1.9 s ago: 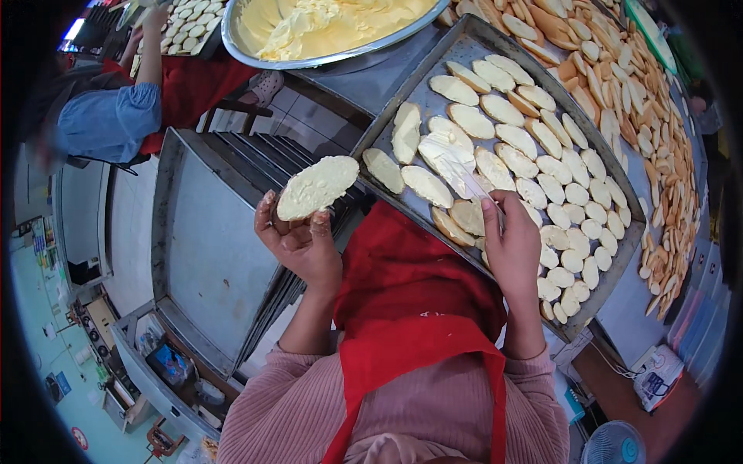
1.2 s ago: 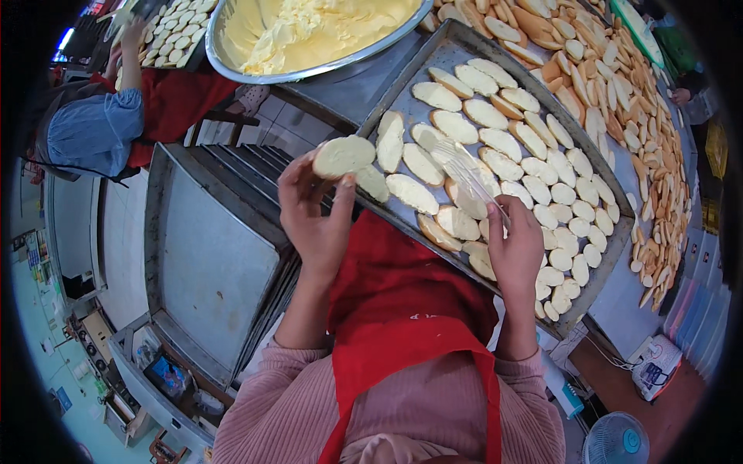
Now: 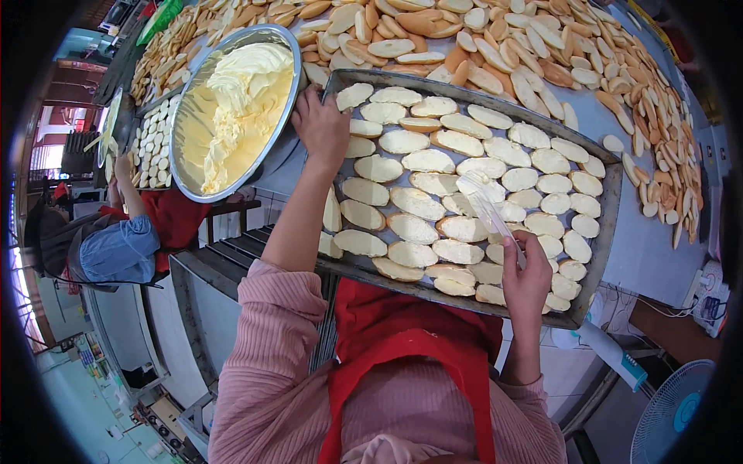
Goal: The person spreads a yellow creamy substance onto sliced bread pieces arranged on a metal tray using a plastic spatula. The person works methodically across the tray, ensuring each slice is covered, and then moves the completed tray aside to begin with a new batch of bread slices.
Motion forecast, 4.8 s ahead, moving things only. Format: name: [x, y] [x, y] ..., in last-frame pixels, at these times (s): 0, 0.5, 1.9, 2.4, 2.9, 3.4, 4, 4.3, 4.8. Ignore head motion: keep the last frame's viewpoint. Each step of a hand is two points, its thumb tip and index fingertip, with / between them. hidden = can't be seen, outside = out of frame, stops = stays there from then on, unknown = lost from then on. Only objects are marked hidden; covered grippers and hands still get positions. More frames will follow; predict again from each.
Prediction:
long bread slice: [420, 57] [420, 57] [512, 244] [463, 254] [418, 232] [410, 236] [391, 245] [384, 245] [383, 247]
clear plastic spatula: [485, 209] [495, 207] [551, 184] [458, 197] [477, 244] [475, 207] [456, 230] [457, 239] [463, 230]
left hand: [348, 113]/[334, 97] [392, 54]/[387, 42] [503, 255]/[507, 232] [450, 261]/[453, 237] [402, 233]/[411, 208] [400, 248]/[395, 212] [393, 257]/[349, 238] [391, 254]/[341, 234] [390, 259]/[339, 245]
right hand: [511, 240]/[516, 239] [517, 237]/[520, 237] [545, 237]/[536, 230] [476, 241]/[467, 239] [498, 265]/[503, 264] [489, 242]/[495, 241] [473, 259]/[476, 261] [476, 268]/[479, 269] [474, 262]/[476, 264]

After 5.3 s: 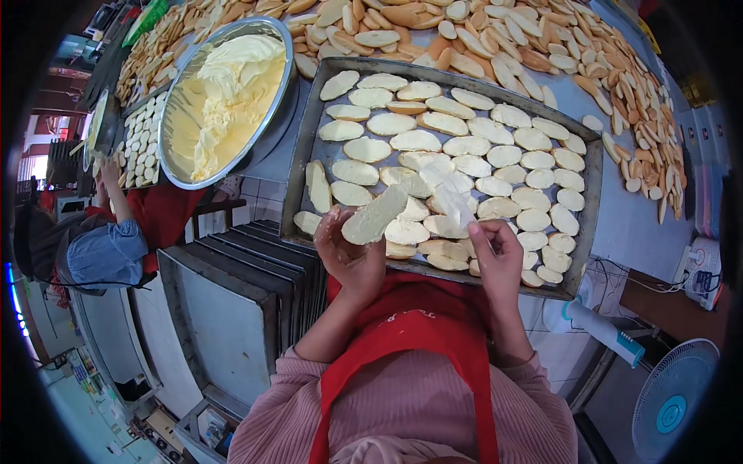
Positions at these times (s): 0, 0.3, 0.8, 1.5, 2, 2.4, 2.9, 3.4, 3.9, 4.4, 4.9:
long bread slice: [375, 215] [381, 221] [331, 184] [330, 148] [331, 150] [332, 148] [333, 151] [331, 147] [335, 149] [296, 145] [296, 145]
clear plastic spatula: [453, 201] [439, 192] [474, 199] [461, 201] [460, 201] [460, 201] [459, 201] [462, 201] [465, 200] [431, 136] [242, 88]
left hand: [384, 229]/[329, 211] [385, 234]/[336, 218] [333, 193]/[313, 173] [331, 164]/[314, 145] [338, 164]/[316, 144] [329, 168]/[318, 148] [348, 165]/[321, 142] [344, 153]/[322, 133] [322, 145]/[323, 130] [278, 221]/[259, 199] [305, 256]/[300, 228]
right hand: [467, 231]/[470, 234] [458, 222]/[462, 224] [490, 227]/[490, 230] [483, 229]/[484, 233] [482, 229]/[482, 234] [482, 230]/[482, 234] [482, 231]/[483, 235] [484, 232]/[486, 235] [487, 232]/[487, 235] [464, 169]/[466, 163] [242, 91]/[253, 80]

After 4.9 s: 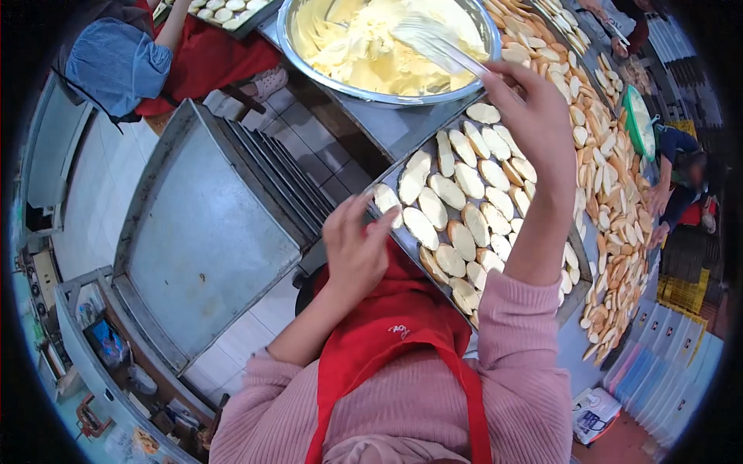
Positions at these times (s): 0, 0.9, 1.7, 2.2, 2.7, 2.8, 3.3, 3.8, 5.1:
clear plastic spatula: [439, 46] hidden [471, 206] stops
metal tray of buttered bread: [488, 209] [488, 209] [485, 223] [487, 222] [499, 181] [486, 169] [442, 93] [466, 100] [457, 117]
left hand: [371, 232]/[394, 207] [348, 200]/[349, 171] [326, 88]/[310, 85] [359, 117]/[353, 114] [350, 111]/[333, 103] [327, 124]/[319, 102] [249, 46]/[255, 57] [237, 33]/[243, 36] [229, 24]/[253, 33]
right hand: [495, 80]/[493, 73] [539, 104]/[539, 98] [528, 362]/[519, 354] [529, 376]/[525, 362] [571, 294]/[568, 277] [573, 284]/[570, 267] [578, 224]/[572, 206] [578, 218]/[573, 205] [574, 220]/[567, 201]

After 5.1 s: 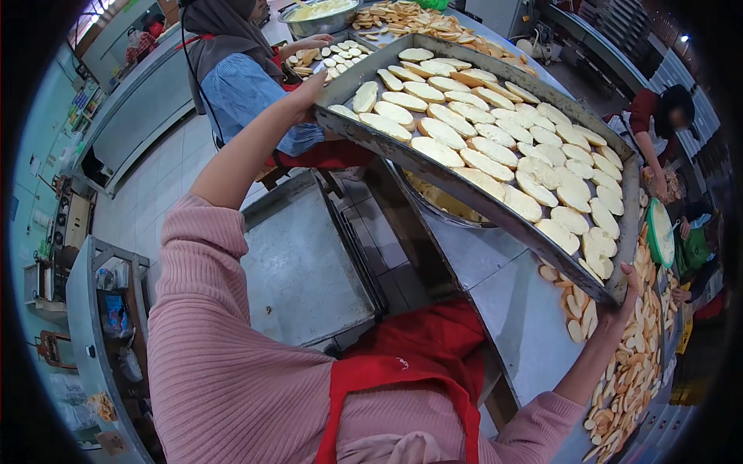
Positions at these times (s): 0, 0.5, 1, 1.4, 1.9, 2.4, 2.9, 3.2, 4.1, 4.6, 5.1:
metal tray of buttered bread: [493, 148] [503, 141] [502, 146] [534, 167] [500, 95] hidden hidden hidden hidden hidden hidden
metal baking tray with dark spots: [290, 267] [290, 267] [290, 267] [290, 267] [290, 267] [276, 295] [230, 271] [262, 178] [556, 389] [532, 330] [555, 321]
left hand: [328, 68]/[343, 87] [339, 70]/[355, 82] [295, 74]/[289, 80] [320, 226]/[283, 196] [233, 364]/[200, 354] [238, 409]/[220, 414] [227, 413]/[201, 410] [216, 420]/[207, 396] [501, 350]/[490, 342] [463, 298]/[454, 297] [482, 290]/[474, 274]
right hand: [626, 265]/[616, 253] [627, 267]/[620, 257] [615, 251]/[605, 241] [604, 232]/[593, 224] [444, 312]/[451, 287] [392, 304]/[391, 291] [238, 304]/[252, 268] [535, 155]/[539, 118] unknown

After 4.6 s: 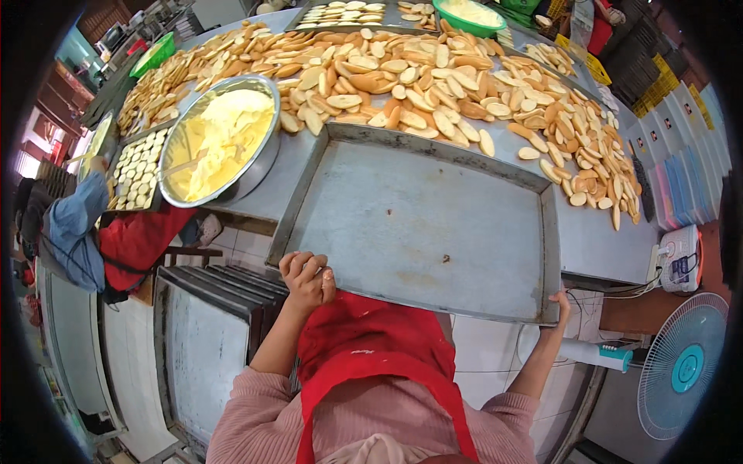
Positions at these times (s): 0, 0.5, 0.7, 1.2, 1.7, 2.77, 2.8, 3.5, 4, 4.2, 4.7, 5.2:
metal baking tray with dark spots: [420, 223] [432, 202] [425, 208] stops
bunch of plain bread slices: hidden hidden hidden [482, 105] [438, 99] [373, 174] [372, 175] [378, 178] [378, 178] [378, 178] hidden hidden
bunch of plain bread slices: hidden hidden hidden hidden hidden [385, 63] [385, 63] [423, 74] [394, 54] [391, 101] [358, 200] [358, 200]
left hand: [328, 269]/[325, 271] [336, 252]/[327, 242] [291, 227]/[281, 211] [358, 105]/[348, 92] [420, 75]/[396, 78] [372, 164]/[337, 137] [366, 165]/[332, 138] [416, 51]/[388, 61] [383, 36]/[389, 38] [373, 78]/[374, 76] [324, 191]/[320, 178] [320, 201]/[315, 182]
right hand: [552, 295]/[549, 277] [565, 231]/[574, 223] [603, 192]/[607, 206] [527, 92]/[535, 98] [457, 74]/[461, 78] [405, 143]/[406, 126] [417, 133]/[420, 118] [431, 62]/[438, 61] [395, 39]/[394, 35] [394, 79]/[389, 72] [420, 204]/[435, 179] [451, 116]/[473, 106]

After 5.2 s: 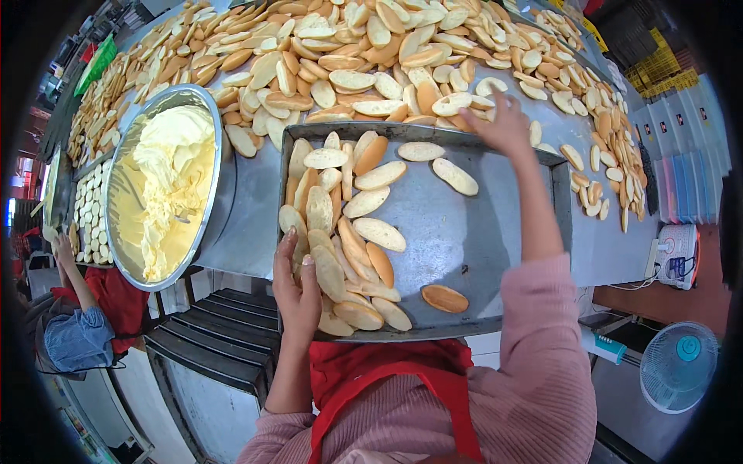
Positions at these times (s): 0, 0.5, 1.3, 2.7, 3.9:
small handful of bread slices: [459, 108] [438, 108] [429, 176] [429, 182] hidden
small handful of bread slices: hidden hidden [479, 89] [481, 103] [286, 270]
plain bread slice: hidden hidden hidden [318, 285] [298, 286]
left hand: [304, 260]/[293, 233] [312, 252]/[303, 228] [315, 258]/[309, 236] [322, 278]/[313, 255] [301, 299]/[283, 275]
right hand: [462, 116]/[488, 99] [438, 128]/[442, 91] [492, 81]/[487, 74] [476, 121]/[479, 103] [276, 276]/[253, 253]

